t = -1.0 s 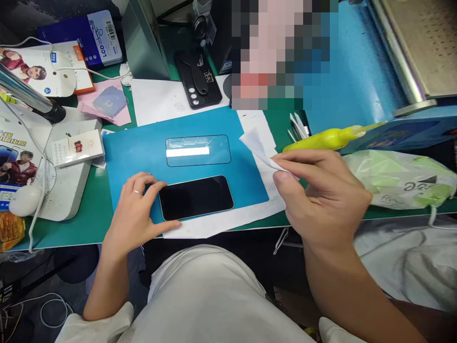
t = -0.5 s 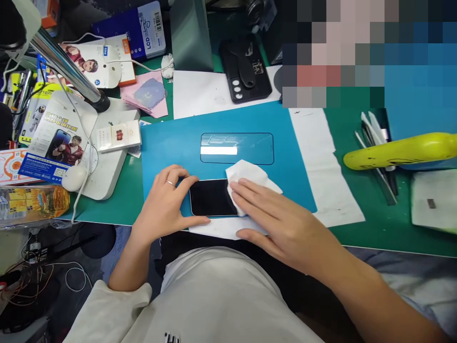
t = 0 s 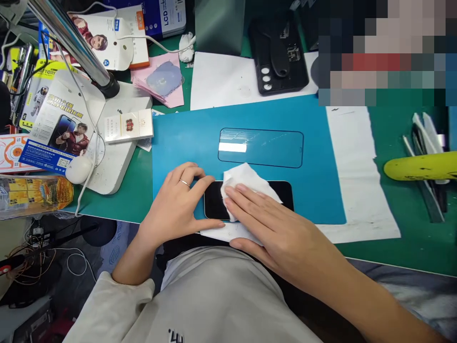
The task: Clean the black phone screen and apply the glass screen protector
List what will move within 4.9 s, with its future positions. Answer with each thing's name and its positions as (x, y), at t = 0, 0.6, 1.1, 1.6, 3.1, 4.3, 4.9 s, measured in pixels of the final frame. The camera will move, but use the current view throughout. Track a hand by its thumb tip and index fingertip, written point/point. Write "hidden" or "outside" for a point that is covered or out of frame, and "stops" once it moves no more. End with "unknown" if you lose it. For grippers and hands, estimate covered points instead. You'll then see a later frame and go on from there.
white cleaning cloth: (246, 186) (246, 183) (242, 184) (244, 186) (265, 188) (225, 189) (231, 204)
left hand: (227, 225)/(215, 183) (228, 225)/(217, 174) (229, 228)/(219, 171) (228, 230)/(222, 168) (232, 248)/(254, 227) (231, 239)/(234, 199) (234, 222)/(243, 190)
right hand: (227, 235)/(222, 201) (224, 227)/(221, 197) (219, 227)/(216, 198) (219, 233)/(215, 199) (239, 229)/(244, 193) (227, 241)/(216, 225) (282, 214)/(278, 196)

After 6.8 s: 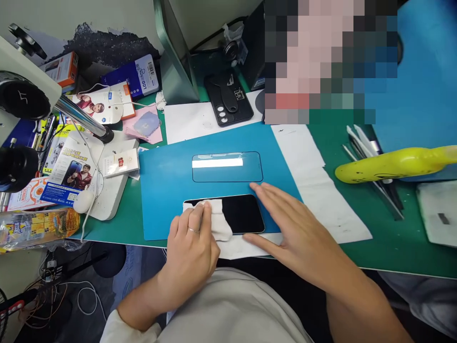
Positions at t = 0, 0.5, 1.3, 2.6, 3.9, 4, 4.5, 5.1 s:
white cleaning cloth: (213, 217) (214, 218) (197, 213) (202, 215) (249, 205) (251, 205) (254, 207) (255, 204)
left hand: (204, 233)/(211, 207) (209, 233)/(215, 207) (207, 240)/(208, 206) (218, 243)/(217, 209) (302, 263)/(266, 205) (303, 261)/(267, 205) (306, 256)/(271, 205) (311, 267)/(274, 204)
right hand: (246, 232)/(255, 187) (244, 232)/(242, 195) (249, 236)/(244, 204) (324, 258)/(284, 175) (347, 258)/(288, 179) (354, 257)/(289, 179) (340, 257)/(287, 180) (352, 257)/(315, 171)

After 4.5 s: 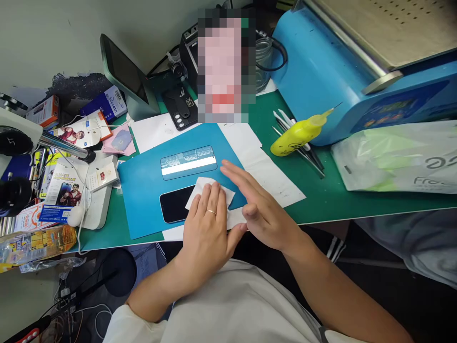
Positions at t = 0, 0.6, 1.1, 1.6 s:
white cleaning cloth: (210, 193) (210, 192) (214, 200) (182, 207)
left hand: (248, 224)/(224, 189) (254, 233)/(225, 189) (252, 238)/(228, 198) (201, 232)/(192, 201)
right hand: (246, 214)/(218, 167) (252, 212)/(234, 157) (245, 216)/(221, 165) (211, 209)/(207, 175)

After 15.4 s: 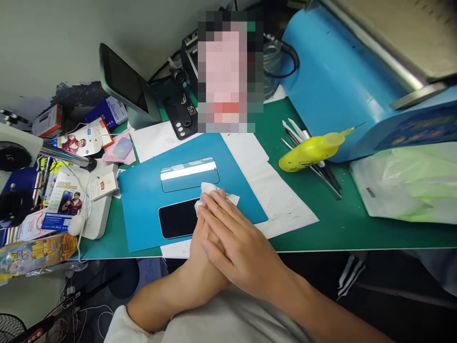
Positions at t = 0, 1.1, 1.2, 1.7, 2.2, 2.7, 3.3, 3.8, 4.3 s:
white cleaning cloth: (214, 198) (119, 206) stops
glass screen protector: (189, 174) (188, 177) (190, 176) (185, 174) (183, 202) (195, 222) (197, 223) stops
left hand: (217, 234)/(214, 199) (183, 195)/(180, 164) (185, 195)/(183, 164) (186, 195)/(174, 157) (183, 242)/(163, 185) (178, 256)/(151, 208) (180, 250)/(165, 210) (179, 247)/(168, 215) (179, 247)/(168, 215)
right hand: (205, 241)/(196, 206) (199, 187)/(186, 154) (198, 186)/(187, 151) (206, 169)/(195, 139) (198, 219)/(182, 175) (210, 235)/(196, 200) (209, 239)/(193, 202) (210, 240)/(191, 201) (211, 240)/(195, 202)

